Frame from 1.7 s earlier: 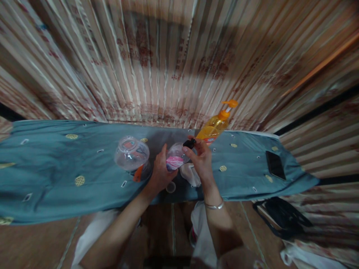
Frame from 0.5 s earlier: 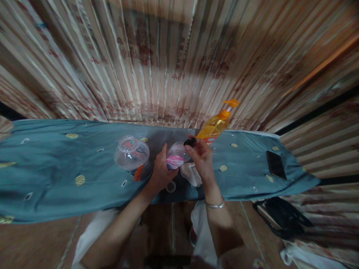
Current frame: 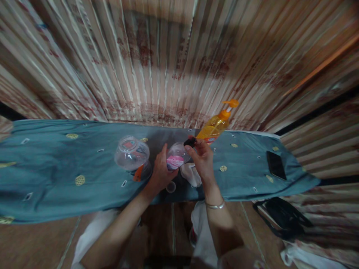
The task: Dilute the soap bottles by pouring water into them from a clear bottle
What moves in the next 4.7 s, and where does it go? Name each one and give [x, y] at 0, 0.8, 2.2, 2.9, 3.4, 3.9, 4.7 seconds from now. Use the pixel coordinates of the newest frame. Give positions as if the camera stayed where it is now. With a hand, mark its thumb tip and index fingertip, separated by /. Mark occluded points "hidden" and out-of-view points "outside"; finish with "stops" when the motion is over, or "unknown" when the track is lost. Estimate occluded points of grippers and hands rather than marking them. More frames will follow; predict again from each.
black bottle cap: [190, 142] [190, 142] [191, 142] [202, 138] [197, 149] [193, 156] hidden
right hand: [186, 147]/[190, 142] [187, 146]/[189, 138] [185, 146]/[190, 143] [200, 139]/[196, 141] [177, 153]/[177, 154] [192, 160]/[187, 154] [182, 170]/[185, 168]

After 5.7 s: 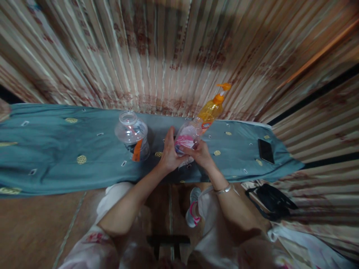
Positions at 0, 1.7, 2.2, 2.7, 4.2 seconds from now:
large clear water bottle with orange strap: [133, 137] [137, 132] [137, 120] [136, 104] [151, 125]
left hand: [191, 156]/[173, 127] [148, 156]/[135, 148] unknown
right hand: [179, 146]/[182, 139] [183, 145]/[188, 138] [184, 152]/[187, 144] unknown

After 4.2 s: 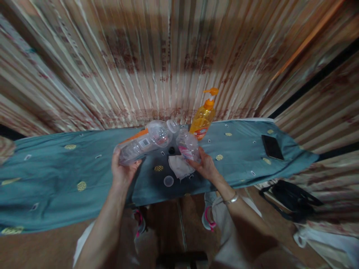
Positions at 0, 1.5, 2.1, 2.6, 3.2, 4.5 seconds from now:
large clear water bottle with orange strap: [146, 141] [133, 145] stops
left hand: [120, 146]/[125, 144] [104, 148]/[110, 146] [104, 150]/[107, 150] [103, 149]/[106, 148] [105, 148]/[108, 143] [102, 148]/[104, 148]
right hand: [188, 159]/[191, 150] [186, 160]/[189, 148] [183, 163]/[188, 149] [185, 163]/[186, 148] [182, 165]/[188, 146] [182, 164]/[189, 142]

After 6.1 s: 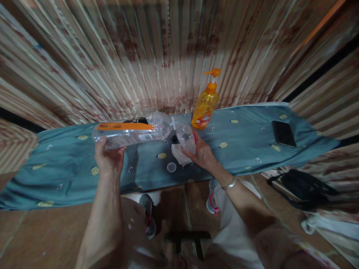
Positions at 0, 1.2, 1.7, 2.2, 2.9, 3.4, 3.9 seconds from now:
left hand: [109, 135]/[110, 134] [106, 133]/[109, 131] [108, 138]/[103, 131] [108, 141]/[96, 129] [108, 140]/[95, 130] [108, 140]/[96, 128] [115, 143]/[96, 129]

